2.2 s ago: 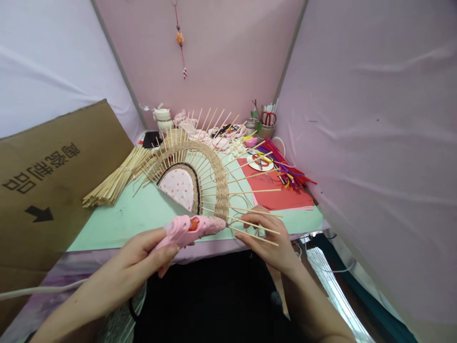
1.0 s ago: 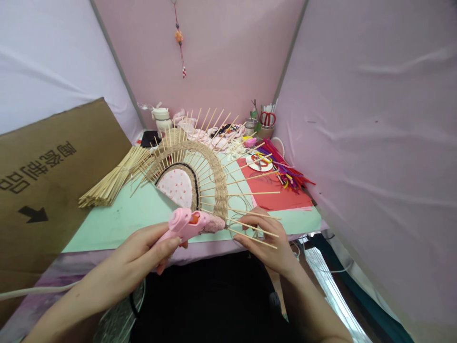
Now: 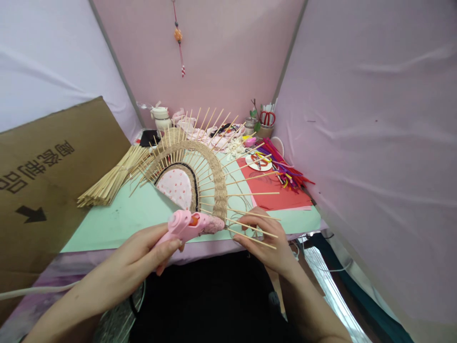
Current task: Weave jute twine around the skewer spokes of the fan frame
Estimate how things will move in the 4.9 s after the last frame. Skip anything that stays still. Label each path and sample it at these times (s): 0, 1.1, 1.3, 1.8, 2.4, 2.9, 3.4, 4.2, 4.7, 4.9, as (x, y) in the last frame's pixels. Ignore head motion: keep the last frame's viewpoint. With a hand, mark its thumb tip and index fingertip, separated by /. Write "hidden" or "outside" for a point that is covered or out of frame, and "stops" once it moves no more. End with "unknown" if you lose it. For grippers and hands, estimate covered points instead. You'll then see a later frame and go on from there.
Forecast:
pink hot glue gun: (184, 228) (174, 227) (167, 231) (137, 211) (125, 219) stops
jute twine strand: (239, 210) (240, 210) (240, 210) (235, 217) (235, 216) (240, 213) (240, 214) (254, 223) (255, 224) (253, 219)
left hand: (184, 238)/(167, 264) (172, 241)/(176, 252) (164, 245)/(159, 265) (140, 219)/(137, 219) (180, 233)/(172, 220) (225, 217)/(225, 220) (225, 219)/(221, 223) (225, 220)/(218, 225) (224, 221)/(218, 225) (221, 222)/(216, 225)
right hand: (235, 236)/(239, 227) (235, 236)/(240, 227) (235, 237)/(240, 227) (238, 233)/(240, 226) (238, 232)/(240, 225) (242, 232)/(243, 221) (241, 240)/(244, 222) (279, 237)/(279, 243) (282, 233)/(281, 232) (275, 218)/(275, 221)

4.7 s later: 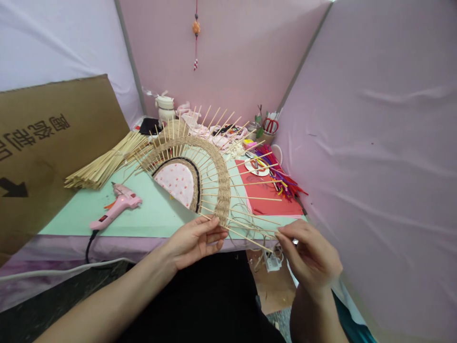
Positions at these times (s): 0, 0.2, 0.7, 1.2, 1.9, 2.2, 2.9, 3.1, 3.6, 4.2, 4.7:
semicircular skewer fan frame: (201, 174) (200, 174) (199, 177) (197, 177) (197, 178) (198, 178) (196, 178) (196, 179) (195, 181) (191, 181) (190, 182)
jute twine strand: (253, 225) (250, 220) (236, 207) (237, 210) (236, 207) (233, 205) (241, 215) (246, 218) (251, 209) (229, 193) (239, 204)
left hand: (221, 220)/(215, 223) (219, 220)/(213, 223) (219, 224)/(218, 226) (222, 219)/(221, 219) (224, 223)/(224, 221) (223, 223)/(226, 220) (223, 221)/(222, 219) (223, 222)/(221, 220) (221, 223)/(220, 222) (214, 219)/(225, 211) (211, 218)/(221, 212)
right hand: (279, 236)/(279, 235) (272, 222)/(272, 225) (236, 192)/(236, 198) (242, 198)/(245, 205) (238, 197)/(241, 203) (231, 194)/(233, 200) (251, 209)/(252, 209) (273, 227)/(270, 225) (271, 200)/(274, 199) (226, 183)/(229, 190) (249, 194)/(249, 194)

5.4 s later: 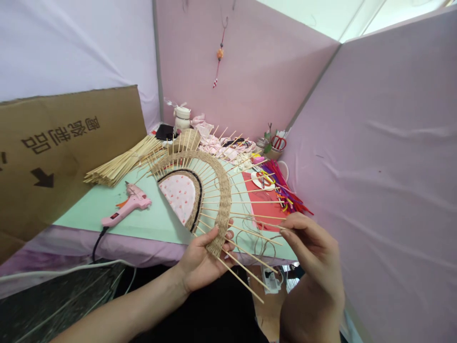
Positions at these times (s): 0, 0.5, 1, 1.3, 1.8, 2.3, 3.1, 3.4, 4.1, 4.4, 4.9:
jute twine strand: (258, 229) (257, 219) (256, 219) (255, 215) (236, 196) (239, 201) (241, 198) (234, 192) (233, 189) (234, 189) (235, 191)
left hand: (221, 226)/(230, 223) (221, 228)/(231, 225) (221, 230)/(230, 226) (220, 229)/(228, 227) (221, 229)/(231, 224) (217, 232)/(230, 227) (215, 234)/(229, 230) (215, 234)/(230, 230) (219, 214)/(218, 216) (234, 202)/(223, 199) (231, 204)/(229, 199)
right hand: (282, 230)/(282, 232) (281, 214)/(280, 214) (281, 204)/(281, 202) (278, 198)/(277, 202) (227, 184)/(225, 188) (240, 187)/(243, 194) (244, 183)/(248, 190) (233, 179)/(236, 187) (231, 176)/(233, 185) (231, 177)/(234, 185) (234, 177)/(237, 183)

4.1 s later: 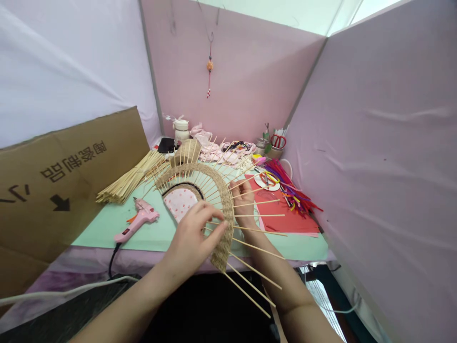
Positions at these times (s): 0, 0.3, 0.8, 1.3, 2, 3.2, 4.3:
jute twine strand: (235, 194) (236, 194) (238, 197) (246, 206) (254, 209) (265, 208) hidden
left hand: (222, 222)/(222, 224) (238, 208)/(226, 206) (234, 211)/(232, 205) (233, 210)/(234, 204) (233, 212)/(237, 204) (233, 212)/(236, 204) (232, 212)/(236, 200)
right hand: (232, 182)/(235, 190) (232, 183)/(236, 191) (235, 183)/(238, 189) (249, 184)/(254, 193) (266, 189)/(264, 191) (280, 199)/(276, 198) unknown

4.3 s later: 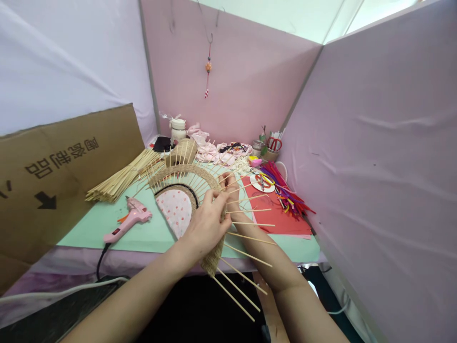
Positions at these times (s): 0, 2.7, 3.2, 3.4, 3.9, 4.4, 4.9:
semicircular skewer fan frame: (198, 199) (198, 198) (191, 200) (195, 195) (189, 199) stops
left hand: (227, 213)/(231, 201) (222, 215)/(229, 206) (212, 206)/(222, 195) (214, 209)/(226, 201) (211, 210)/(217, 204) (212, 210)/(219, 206) (211, 205)/(218, 206)

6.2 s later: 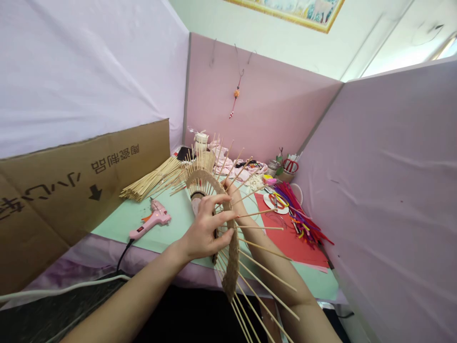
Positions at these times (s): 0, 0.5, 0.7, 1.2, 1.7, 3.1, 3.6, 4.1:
pink hot glue gun: (154, 219) (154, 219) (154, 219) (154, 219) (154, 219) (154, 219) (154, 218) (154, 200)
semicircular skewer fan frame: (211, 207) (210, 206) (211, 207) (210, 206) (211, 207) (221, 209) stops
jute twine strand: (228, 187) (223, 185) (220, 185) (223, 190) (222, 192) (234, 195) stops
left hand: (230, 228)/(240, 215) (222, 228)/(233, 217) (223, 229)/(233, 217) (219, 229)/(232, 212) (211, 204)/(211, 187) (182, 210)/(182, 201) (155, 224)/(146, 215) (154, 208)/(159, 213)

